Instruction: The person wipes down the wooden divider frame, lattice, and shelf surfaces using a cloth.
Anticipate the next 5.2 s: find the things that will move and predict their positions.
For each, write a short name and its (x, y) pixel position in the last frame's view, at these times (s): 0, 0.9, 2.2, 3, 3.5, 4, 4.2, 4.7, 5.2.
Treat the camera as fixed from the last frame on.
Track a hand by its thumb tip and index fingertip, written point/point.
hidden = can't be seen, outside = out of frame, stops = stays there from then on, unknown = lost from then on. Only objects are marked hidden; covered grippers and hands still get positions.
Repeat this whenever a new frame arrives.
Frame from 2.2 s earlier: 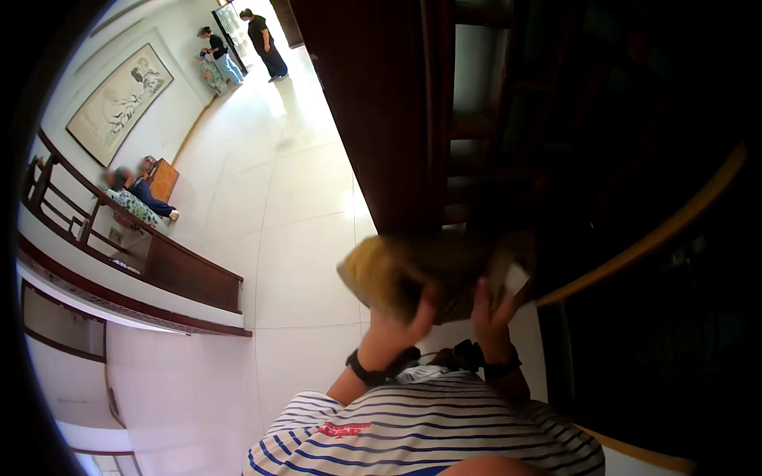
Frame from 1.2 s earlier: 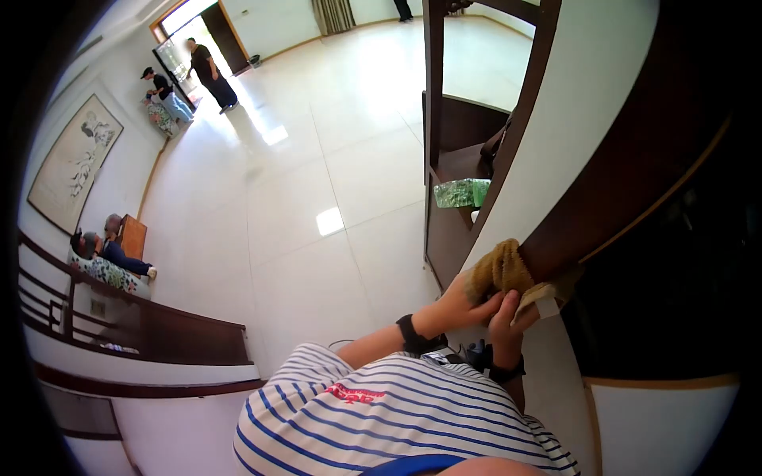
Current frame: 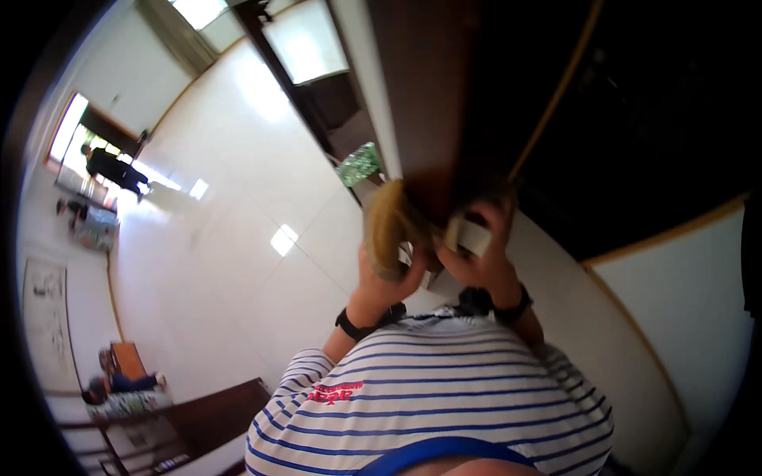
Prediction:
mustard yellow cloth: (411, 226) (424, 244) (442, 242) (438, 248) (447, 248) (443, 262) (437, 252) (428, 244) (429, 246)
left hand: (422, 246)/(407, 213) (432, 248)/(426, 228) (398, 224)/(396, 192) (401, 232)/(405, 216) (398, 230)/(407, 220) (393, 247)/(408, 206) (384, 241)/(392, 195) (372, 233)/(388, 201) (383, 257)/(394, 228)
right hand: (436, 244)/(460, 206) (434, 250)/(452, 215) (468, 216)/(489, 178) (457, 233)/(466, 199) (488, 242)/(497, 213) (467, 246)/(457, 219) (458, 230)/(464, 192) (451, 222)/(466, 176) (439, 239)/(439, 208)

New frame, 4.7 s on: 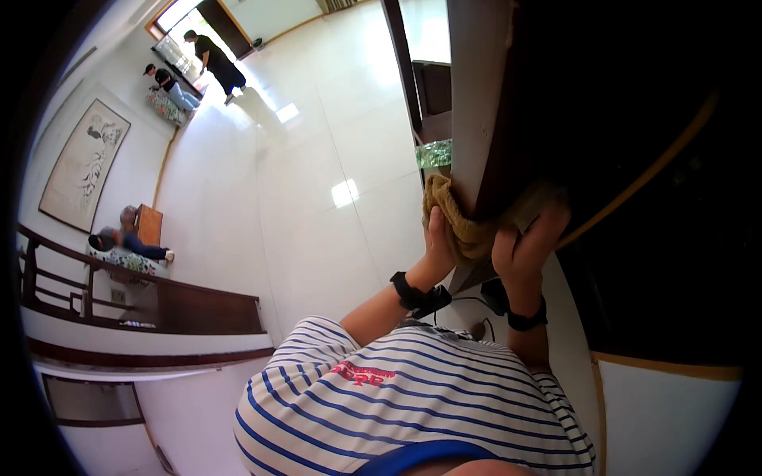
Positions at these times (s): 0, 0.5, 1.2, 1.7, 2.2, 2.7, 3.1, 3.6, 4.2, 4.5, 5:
mustard yellow cloth: (474, 236) (474, 243) (458, 258) (509, 243) (548, 208) (599, 188) (648, 210) (717, 200) (675, 220) (692, 214) (680, 221)
left hand: (429, 204)/(457, 185) (428, 233)/(450, 214) (458, 265)/(442, 243) (508, 264)/(503, 273) (552, 229)/(546, 221) (607, 208)/(604, 201) (638, 220)/(627, 216) (709, 208)/(705, 209) (670, 229)/(676, 225) (688, 214)/(679, 216) unknown
right hand: (504, 223)/(535, 187) (485, 240)/(498, 212) (473, 270)/(477, 262) (519, 261)/(523, 254) (560, 229)/(563, 226) (616, 203)/(619, 197) (660, 228)/(663, 223) (723, 191)/(728, 188) (676, 215)/(675, 208) (695, 218)/(698, 214) (679, 230)/(677, 228)

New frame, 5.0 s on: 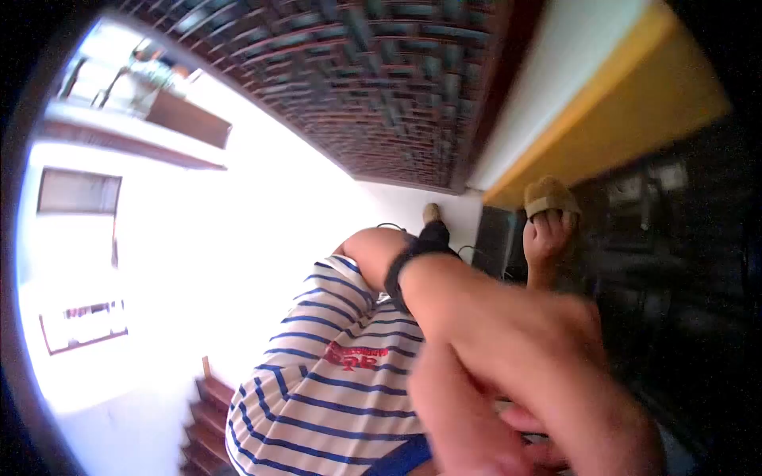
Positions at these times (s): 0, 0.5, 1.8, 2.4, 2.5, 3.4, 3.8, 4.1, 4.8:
mustard yellow cloth: (550, 199) (333, 234) (304, 134) outside outside (231, 20) outside (255, 36) (263, 70)
left hand: (584, 411)/(619, 429) (353, 380)/(387, 378) (251, 149)/(256, 131) (250, 22)/(250, 6) (247, 25)/(250, 8) (219, 49)/(215, 36) (218, 33)/(220, 18) (240, 48)/(240, 42) (257, 101)/(258, 89)
right hand: (539, 209)/(535, 202) (348, 240)/(343, 232) (345, 147)/(351, 153) (264, 11)/outside (271, 23)/(274, 9) (239, 13)/(231, 5) (230, 15)/(216, 2) (258, 57)/(252, 42) (252, 87)/(256, 67)

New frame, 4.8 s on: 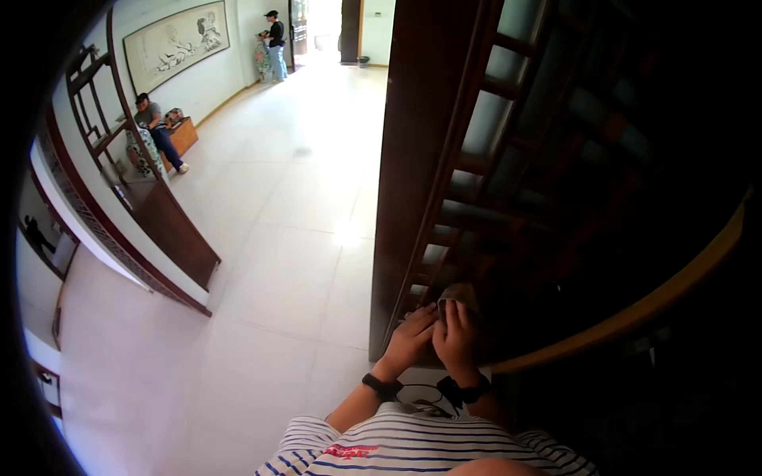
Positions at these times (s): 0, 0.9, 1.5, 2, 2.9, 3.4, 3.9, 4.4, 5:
mustard yellow cloth: (455, 300) (469, 340) (508, 290) (479, 270) (387, 284) (391, 271) (380, 309) (382, 299) (387, 286)
left hand: (434, 331)/(441, 318) (441, 348)/(436, 337) (423, 286)/(422, 267) (467, 280)/(456, 269) (349, 267)/(328, 258) (401, 252)/(411, 236) (386, 290)/(395, 281) (379, 261)/(391, 254) (399, 283)/(400, 251)
right hand: (441, 317)/(453, 297) (499, 340)/(492, 318) (551, 313)/(574, 295) (477, 277)/(481, 257) (435, 290)/(466, 278) (404, 275)/(444, 266) (387, 314)/(415, 312) (413, 331)/(437, 326) (411, 306)/(437, 296)

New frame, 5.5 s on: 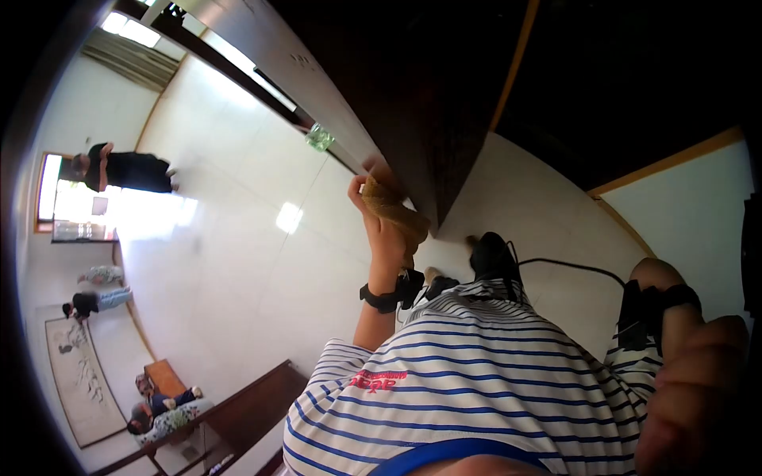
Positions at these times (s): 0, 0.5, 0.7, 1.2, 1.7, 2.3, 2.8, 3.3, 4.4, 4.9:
mustard yellow cloth: (396, 214) (416, 238) (418, 235) (384, 209) (413, 198) (418, 218) (450, 218) (477, 221) (403, 213) (399, 218)
left hand: (386, 190)/(369, 176) (385, 225)/(361, 206) (391, 224)/(363, 213) (408, 201)/(325, 209) (404, 179)/(323, 196) (420, 202)/(380, 193) (402, 259)/(395, 247) (420, 257)/(412, 258) (354, 192)/(315, 192) (348, 194)/(321, 186)
right hand: (665, 441)/(664, 420) (704, 327)/(709, 311) (544, 200)/(523, 177) (429, 248)/(427, 230) (435, 191)/(427, 165) (431, 213)/(424, 191) (495, 181)/(489, 172) (530, 175)/(539, 174) (424, 173)/(415, 181) (426, 178)/(417, 188)

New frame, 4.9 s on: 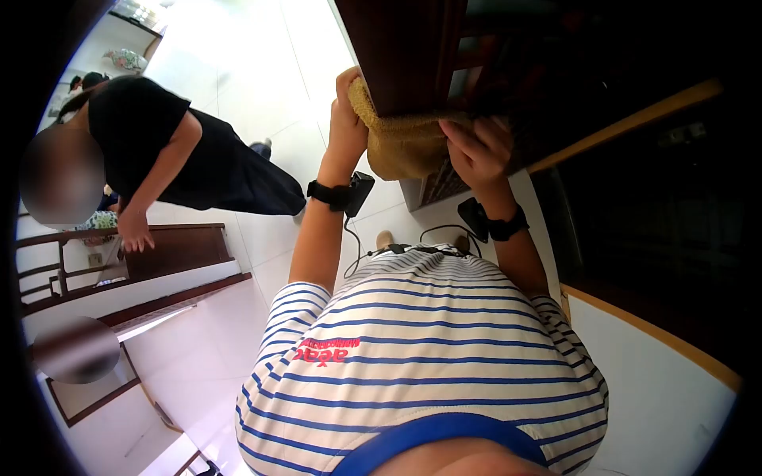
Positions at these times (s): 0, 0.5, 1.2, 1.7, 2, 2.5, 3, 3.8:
mustard yellow cloth: (402, 140) (389, 164) (440, 146) (413, 115) (411, 114) (417, 141) (394, 185) (399, 189)
left hand: (378, 97)/(363, 73) (394, 145)/(386, 126) (377, 146)/(375, 139) (387, 87)/(396, 73) (381, 87)/(398, 80) (388, 124)/(405, 114) (371, 181)/(382, 160) (369, 198)/(339, 138)
right hand: (449, 126)/(436, 123) (413, 171)/(399, 161) (499, 145)/(489, 124) (438, 102)/(475, 75) (438, 101)/(468, 87) (436, 128)/(457, 113) (421, 203)/(414, 170) (440, 177)/(453, 175)

